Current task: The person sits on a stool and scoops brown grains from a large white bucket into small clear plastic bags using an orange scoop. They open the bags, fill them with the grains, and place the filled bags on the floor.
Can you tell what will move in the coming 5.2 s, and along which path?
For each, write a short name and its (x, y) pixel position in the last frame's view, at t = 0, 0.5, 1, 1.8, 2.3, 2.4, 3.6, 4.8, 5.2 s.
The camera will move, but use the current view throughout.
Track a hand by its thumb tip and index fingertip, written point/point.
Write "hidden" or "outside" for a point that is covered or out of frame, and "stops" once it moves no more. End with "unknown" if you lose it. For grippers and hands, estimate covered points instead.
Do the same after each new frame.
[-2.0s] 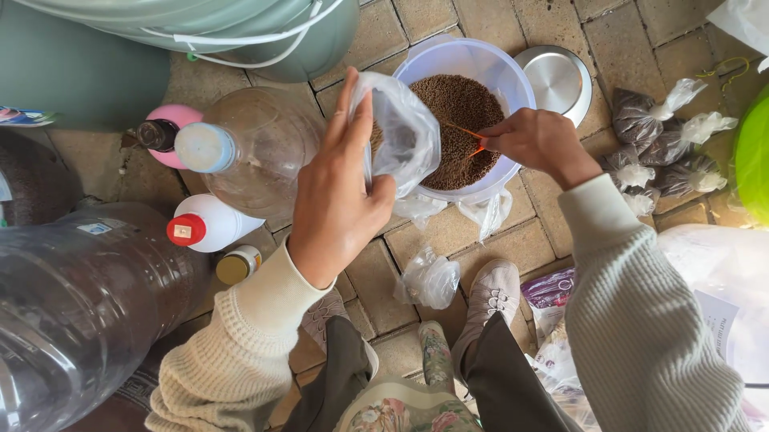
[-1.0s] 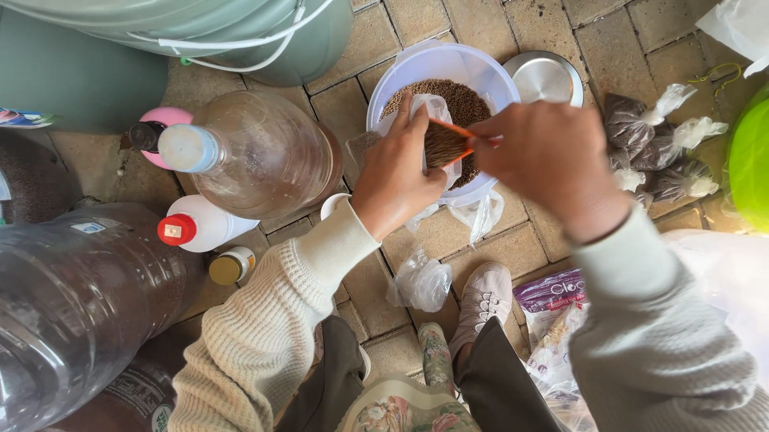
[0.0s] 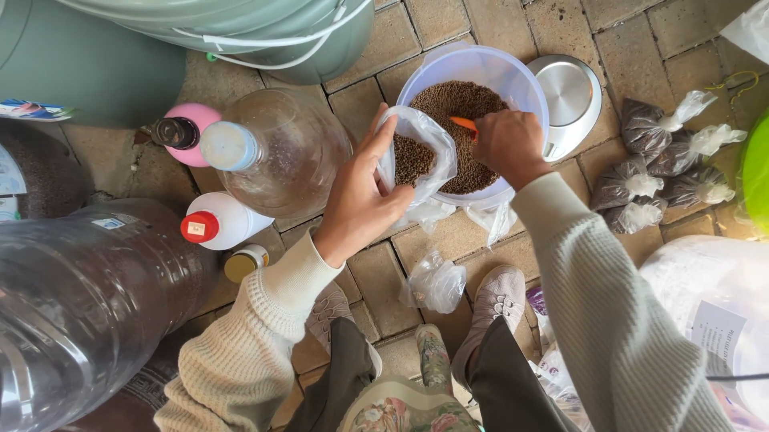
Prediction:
orange plastic scoop: (465, 125) (490, 149) (528, 132) (482, 125) (467, 147) (481, 140) (475, 148) (490, 142) (491, 141)
small clear plastic bag: (416, 154) (434, 150) (447, 137) (468, 133) (440, 154) (443, 150) (426, 282) (420, 259) (411, 250)
left hand: (402, 184)/(389, 107) (425, 177)/(408, 103) (454, 163)/(433, 95) (466, 165)/(440, 84) (420, 139)/(419, 123) (418, 135)/(416, 121) (407, 267)/(404, 265) (410, 257)/(426, 239) (403, 254)/(403, 248)
right hand: (486, 136)/(487, 133) (513, 151)/(512, 152) (578, 130)/(574, 123) (519, 145)/(509, 131) (523, 160)/(509, 145) (528, 152)/(523, 141) (494, 145)/(493, 147) (523, 160)/(523, 152) (523, 160)/(524, 155)

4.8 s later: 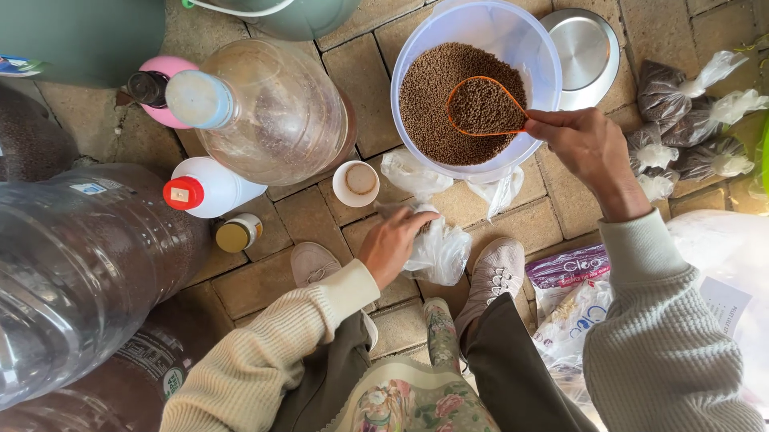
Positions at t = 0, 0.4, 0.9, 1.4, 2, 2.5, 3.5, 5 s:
orange plastic scoop: (496, 109) (497, 108) (501, 115) (452, 221) (411, 212) (432, 201) (505, 108) (490, 120)
small clear plastic bag: (421, 234) (412, 225) (409, 215) (401, 213) (403, 218) (422, 214) (417, 227) (398, 223)
left hand: (410, 232)/(427, 214) (403, 230)/(404, 224) (395, 213)/(406, 192) (394, 198)/(387, 191) (394, 199)/(390, 191) (409, 223)/(397, 205) (399, 239)/(405, 214) (388, 244)/(385, 201)
right hand: (531, 128)/(531, 120) (532, 129)/(532, 123) (539, 135)/(541, 128) (491, 230)/(486, 229) (430, 217)/(434, 217) (461, 213)/(445, 192) (535, 130)/(540, 114) (526, 135)/(525, 132)

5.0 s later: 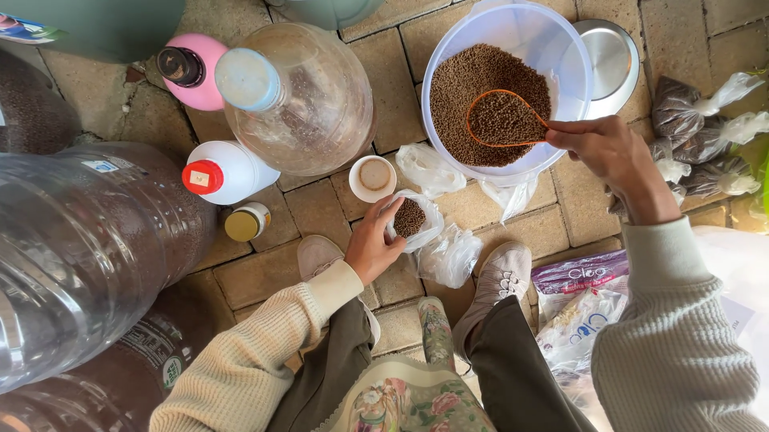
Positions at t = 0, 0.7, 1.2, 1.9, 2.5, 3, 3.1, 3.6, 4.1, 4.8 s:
orange plastic scoop: (514, 120) (439, 223) (417, 212) (483, 144) (478, 67) (517, 77) (500, 90) (536, 90) (472, 69) (531, 109)
small clear plastic bag: (413, 220) (410, 218) (408, 217) (391, 213) (368, 211) (375, 221) (366, 221) (338, 216) stops
small clear plastic bag: (429, 169) (429, 169) (429, 169) (429, 169) (429, 169) (429, 169) (429, 169) (429, 169) (421, 141) (445, 206)
left hand: (402, 240)/(400, 196) (403, 243)/(399, 195) (403, 239)/(395, 196) (370, 227)/(365, 197) (339, 215)/(334, 198) (358, 231)/(358, 218) (350, 227)/(348, 217) (405, 198)/(386, 170) (439, 141)/(404, 141) (422, 228)/(408, 197)
right hand: (551, 137)/(548, 134) (469, 226)/(467, 220) (453, 230)/(435, 202) (520, 173)/(523, 158) (507, 70)/(516, 72) (547, 94)/(553, 90) (532, 102)/(540, 103) (557, 92)/(567, 115) (513, 71)/(513, 72) (462, 209)/(489, 198)

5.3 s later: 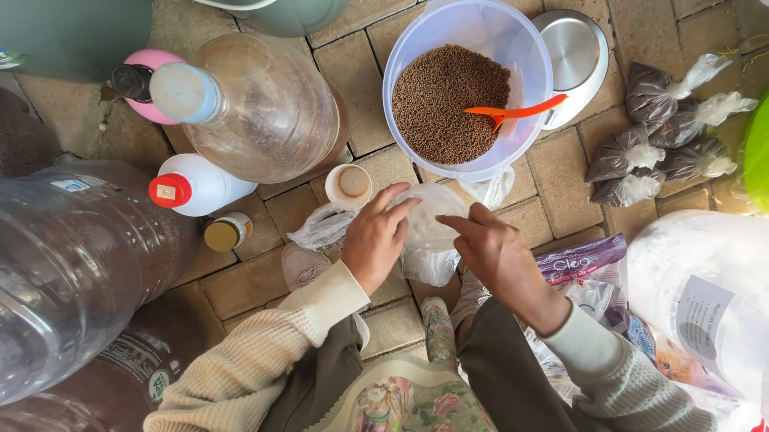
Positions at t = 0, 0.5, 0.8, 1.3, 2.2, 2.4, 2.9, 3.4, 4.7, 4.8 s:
orange plastic scoop: (502, 114) (486, 112) (489, 63) (483, 116) (474, 206) (459, 222) (429, 192) (499, 143) (488, 121) (489, 122)
small clear plastic bag: (430, 218) (415, 207) (416, 207) (416, 203) (434, 223) (439, 228) (421, 201) stops
left hand: (400, 221)/(416, 200) (392, 210)/(402, 185) (392, 211)/(403, 182) (392, 211)/(398, 177) (419, 235)/(416, 186) (430, 246)/(429, 195) (413, 225)/(405, 182) (408, 227)/(406, 195) (410, 223)/(404, 183) (413, 224)/(406, 183)
right hand: (456, 238)/(439, 220) (518, 113)/(526, 114) (514, 69)/(529, 82) (512, 117)/(522, 116) (512, 203)/(521, 203) (486, 220)/(500, 218) (469, 214)/(452, 189) (538, 174)/(544, 160) (531, 135)/(535, 129) (534, 137)/(540, 132)

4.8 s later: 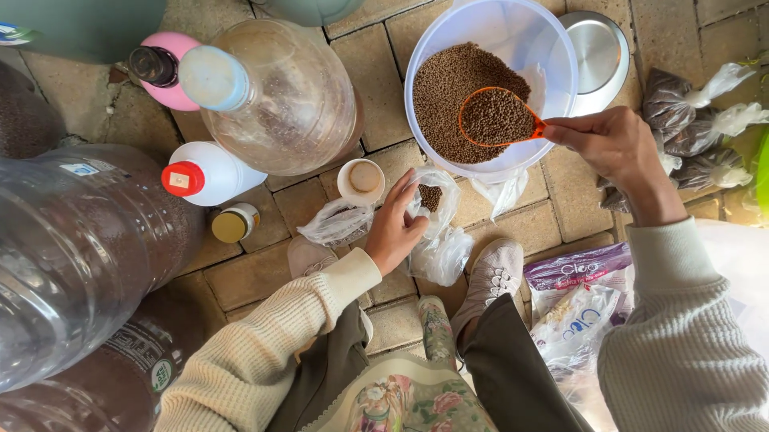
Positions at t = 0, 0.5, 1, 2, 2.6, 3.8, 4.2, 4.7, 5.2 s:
orange plastic scoop: (505, 119) (480, 214) (451, 222) (449, 203) (540, 96) (503, 114) (490, 195) (452, 223) (429, 209)
small clear plastic bag: (434, 199) (430, 215) (433, 218) (433, 208) (429, 203) (425, 216) stops
left hand: (423, 219)/(417, 178) (425, 234)/(422, 198) (426, 239)/(422, 200) (417, 229)/(421, 188) (406, 210)/(410, 196) (411, 237)/(410, 197) (413, 240)/(411, 199) stops
right hand: (550, 136)/(556, 130) (524, 220)/(525, 216) (473, 228)/(478, 226) (485, 228)/(474, 204) (569, 118)/(572, 107) (545, 137)/(549, 126) (539, 203)/(537, 199) (480, 231)/(484, 225) (462, 229)/(451, 210)

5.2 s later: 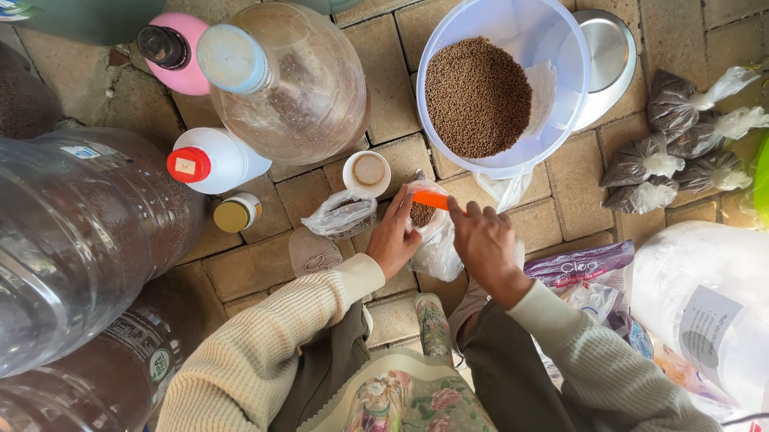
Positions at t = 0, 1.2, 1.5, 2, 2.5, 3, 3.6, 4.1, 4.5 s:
orange plastic scoop: (433, 200) (411, 191) (524, 68) (497, 95) (500, 99) (518, 92) (515, 165) (458, 203) (443, 193)
small clear plastic bag: (427, 211) (414, 226) (427, 214) (426, 195) (443, 198) (437, 195) (436, 197) (434, 200) (430, 200)
left hand: (417, 233)/(409, 191) (400, 250)/(398, 219) (416, 239)/(407, 212) (409, 215)/(408, 189) (424, 222)/(427, 189) (436, 221)/(419, 178) (419, 219)/(422, 181) (421, 228)/(418, 189) (422, 225)/(411, 184)
right hand: (466, 221)/(455, 202) (440, 220)/(451, 200) (552, 103)/(562, 90) (536, 82)/(515, 79) (527, 105)/(523, 107) (552, 99)/(551, 101) (563, 175)/(556, 172) (484, 207)/(486, 206) (478, 220)/(466, 188)

